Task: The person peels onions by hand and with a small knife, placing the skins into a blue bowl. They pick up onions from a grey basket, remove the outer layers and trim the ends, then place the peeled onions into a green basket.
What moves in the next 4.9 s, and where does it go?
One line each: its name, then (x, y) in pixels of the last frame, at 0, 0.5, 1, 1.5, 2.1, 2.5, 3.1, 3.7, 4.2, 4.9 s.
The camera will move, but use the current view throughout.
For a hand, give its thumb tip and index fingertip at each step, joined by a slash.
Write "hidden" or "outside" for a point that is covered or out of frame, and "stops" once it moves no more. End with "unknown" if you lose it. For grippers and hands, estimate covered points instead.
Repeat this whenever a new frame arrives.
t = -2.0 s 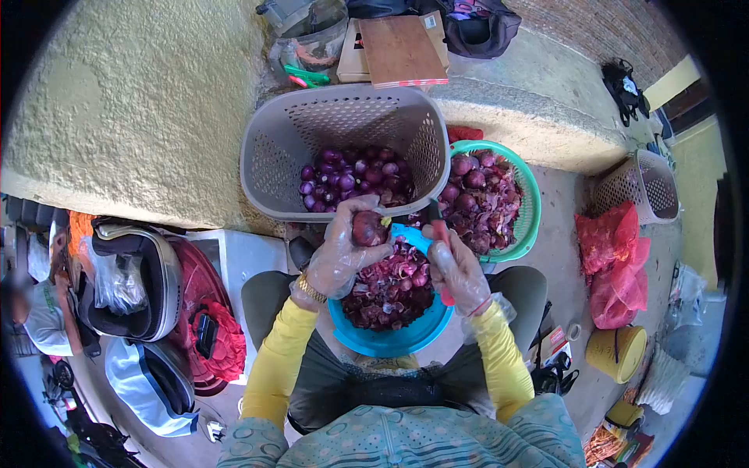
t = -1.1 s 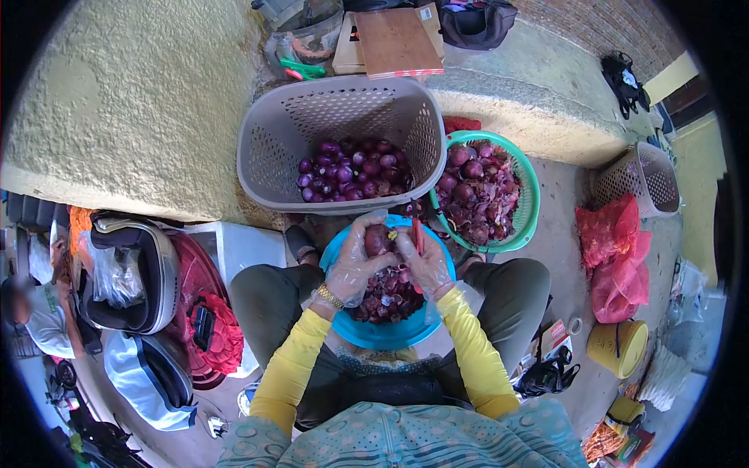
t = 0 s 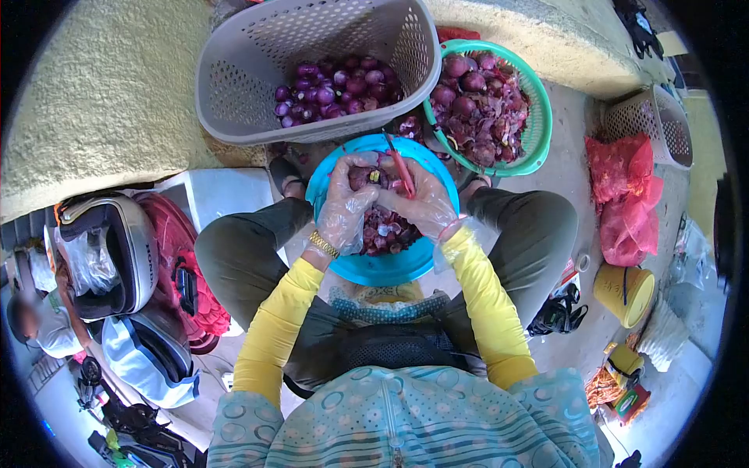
large red onion with a green sprout: (366, 180) (365, 176) (376, 184) (374, 177) (376, 189) (383, 189) (379, 180) (381, 180) (370, 169) (369, 174)
small knife with a pink handle: (401, 171) (398, 172) (408, 168) (426, 168) (407, 176) (414, 171) (412, 170) (415, 172) (426, 172) (409, 170)
left hand: (376, 189)/(368, 162) (377, 180)/(369, 166) (392, 191)/(382, 170) (385, 187)/(378, 150) (371, 172)/(372, 169) (376, 164)/(387, 166) (367, 162)/(376, 157) (374, 173)/(381, 159) (358, 159)/(372, 147) (372, 162)/(384, 152)
right hand: (377, 197)/(385, 167) (374, 192)/(382, 162) (395, 176)/(397, 173) (410, 175)/(410, 162) (387, 189)/(379, 163) (397, 178)/(389, 173) (393, 169)/(387, 168) (399, 176)/(397, 181) (407, 172)/(403, 182) (381, 178)/(385, 157)

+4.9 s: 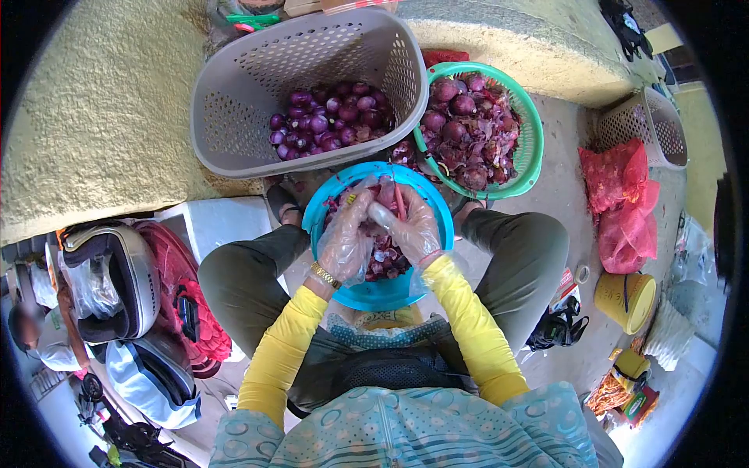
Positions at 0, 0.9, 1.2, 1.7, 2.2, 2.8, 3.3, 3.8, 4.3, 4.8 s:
large red onion with a green sprout: (360, 207) (355, 209) (349, 208) (332, 213) (311, 95) (304, 73) (330, 76) (339, 92) stops
small knife with a pink handle: (399, 201) (402, 220) (404, 220) (400, 229) (389, 110) (363, 54) (368, 65) (369, 81) (364, 88) (363, 87)
left hand: (362, 196)/(375, 184) (344, 195)/(353, 192) (331, 191)/(342, 189) (319, 194)/(329, 187) (275, 74)/(310, 70) (275, 53)/(305, 45) (302, 53)/(341, 51) (323, 65)/(354, 64) (309, 74)/(334, 63) (310, 59)/(342, 58)
right hand: (371, 211)/(376, 189) (376, 228)/(382, 213) (374, 232)/(387, 213) (384, 226)/(386, 229) (387, 108)/(368, 106) (358, 54)/(348, 59) (338, 98)/(378, 76) (337, 120)/(377, 87) (328, 116)/(372, 91) (331, 116)/(359, 75)

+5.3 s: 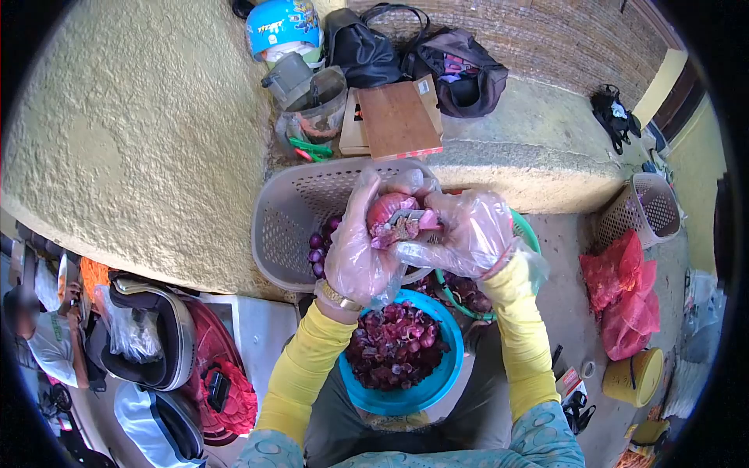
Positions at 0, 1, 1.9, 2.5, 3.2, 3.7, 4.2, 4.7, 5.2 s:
large red onion with a green sprout: (392, 218) (372, 227) (350, 228) (361, 228) (361, 230) (354, 228) (354, 235) (361, 222) (346, 233)
small knife with a pink handle: (426, 220) (409, 224) (388, 228) (396, 225) (397, 224) (391, 224) (390, 231) (398, 227) (384, 235)
left hand: (374, 187)/(404, 185) (339, 179)/(379, 184) (326, 197)/(343, 188) (323, 180)/(362, 187) (329, 179)/(368, 191) (354, 200)/(319, 148) (311, 193)/(348, 201) (321, 170)/(371, 173) (300, 197)/(338, 195)
right hand: (394, 258)/(422, 208) (373, 266)/(405, 221) (352, 254)/(362, 222) (361, 263)/(388, 217) (357, 266)/(395, 219) (356, 251)/(376, 226) (349, 262)/(374, 224) (358, 260)/(393, 224) (346, 259)/(354, 239)

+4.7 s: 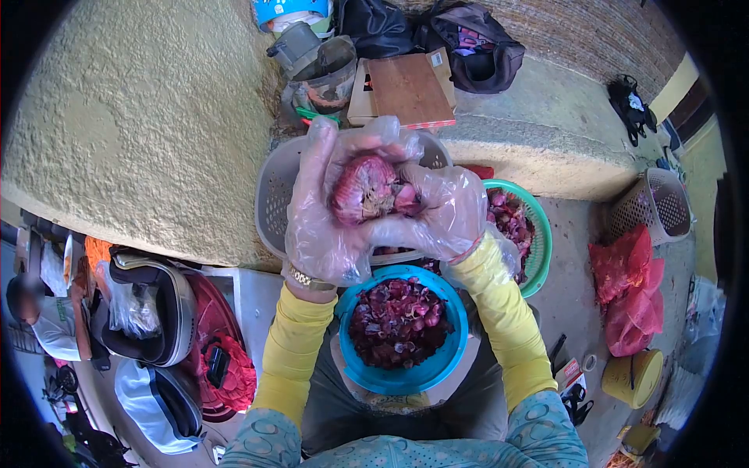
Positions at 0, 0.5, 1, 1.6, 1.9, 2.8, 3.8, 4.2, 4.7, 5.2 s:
large red onion with a green sprout: (364, 190) (346, 201) (315, 175) (333, 167) (371, 174) (374, 163) (356, 206) (361, 220) (358, 222) (355, 221)
small knife with a pink handle: (405, 197) (389, 205) (411, 230) (420, 259) (439, 178) (434, 179) (422, 243) (389, 249) (379, 249) (377, 250)
left hand: (322, 132)/(377, 136) (297, 160)/(339, 158) (271, 137)/(300, 139) (276, 135)/(334, 118) (338, 158)/(368, 122) (401, 179)/(354, 115) (328, 203)/(358, 166) (328, 211)/(357, 185) (329, 226)/(354, 187) (354, 229)/(348, 191)
right hand: (360, 232)/(400, 193) (348, 230)/(357, 209) (378, 265)/(421, 235) (403, 304)/(434, 265) (398, 219)/(412, 140) (396, 207)/(398, 140) (432, 259)/(422, 201) (385, 264)/(394, 201) (375, 260)/(389, 199) (374, 261)/(383, 203)

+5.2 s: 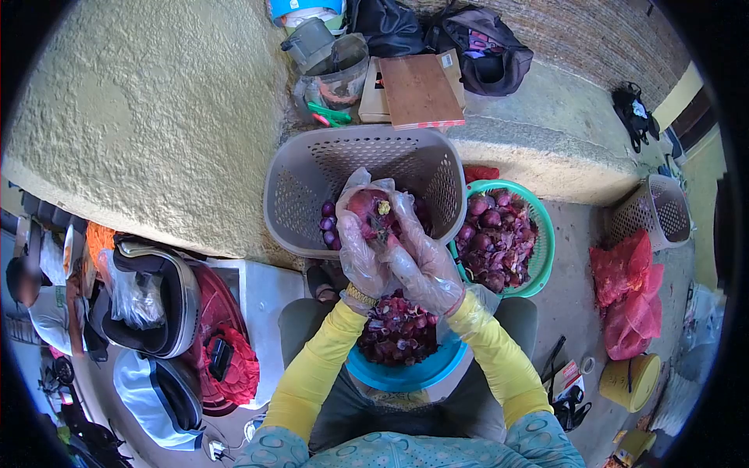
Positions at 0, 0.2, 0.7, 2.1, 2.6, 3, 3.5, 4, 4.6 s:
large red onion with a green sprout: (371, 212) (374, 214) (376, 218) (393, 229) (393, 225) (393, 229) (396, 224) (391, 236) (401, 227)
small knife with a pink handle: (392, 241) (392, 239) (393, 241) (409, 244) (404, 241) (409, 241) (414, 238) (406, 244) (415, 240)
left hand: (371, 219)/(365, 183) (350, 221)/(366, 182) (361, 223)/(377, 186) (382, 212)/(407, 204) (376, 219)/(389, 193) (369, 204)/(402, 199) (362, 202)/(413, 195) (367, 206)/(407, 207) (379, 209)/(420, 202)
right hand: (389, 252)/(399, 195) (387, 248)/(397, 195) (390, 248)/(396, 192) (406, 251)/(404, 208) (404, 242)/(406, 203) (403, 247)/(406, 206) (406, 245)/(406, 204) (404, 256)/(399, 211) (416, 239)/(413, 201)

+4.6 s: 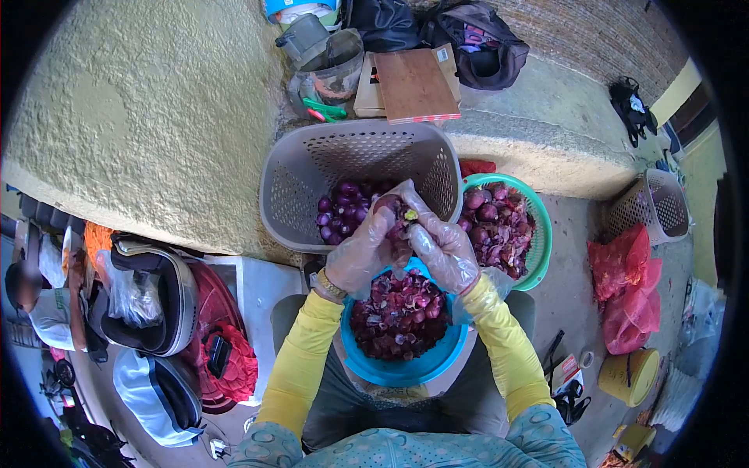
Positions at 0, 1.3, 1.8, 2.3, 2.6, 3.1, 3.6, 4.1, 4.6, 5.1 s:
large red onion with a green sprout: (396, 220) (385, 242) (386, 225) (403, 260) (393, 285) (394, 287) (379, 281) (366, 251) (386, 218) (385, 199)
small knife with a pink handle: (411, 233) (404, 250) (414, 241) (423, 277) (423, 326) (420, 327) (420, 347) (412, 329) (430, 209) (423, 199)
left hand: (373, 203)/(415, 195) (388, 242)/(397, 212) (403, 252)/(389, 195) (417, 284)/(405, 224) (415, 310)/(395, 240) (416, 314)/(395, 248) (396, 307)/(383, 249) (369, 262)/(367, 223) (366, 201)/(397, 199) (355, 175)/(399, 182)
right hand: (411, 233)/(408, 194) (402, 261)/(395, 219) (409, 250)/(412, 207) (421, 278)/(419, 247) (427, 288)/(399, 279) (422, 295)/(400, 289) (420, 316)/(398, 322) (418, 334)/(405, 325) (396, 250)/(430, 212) (392, 227)/(422, 201)

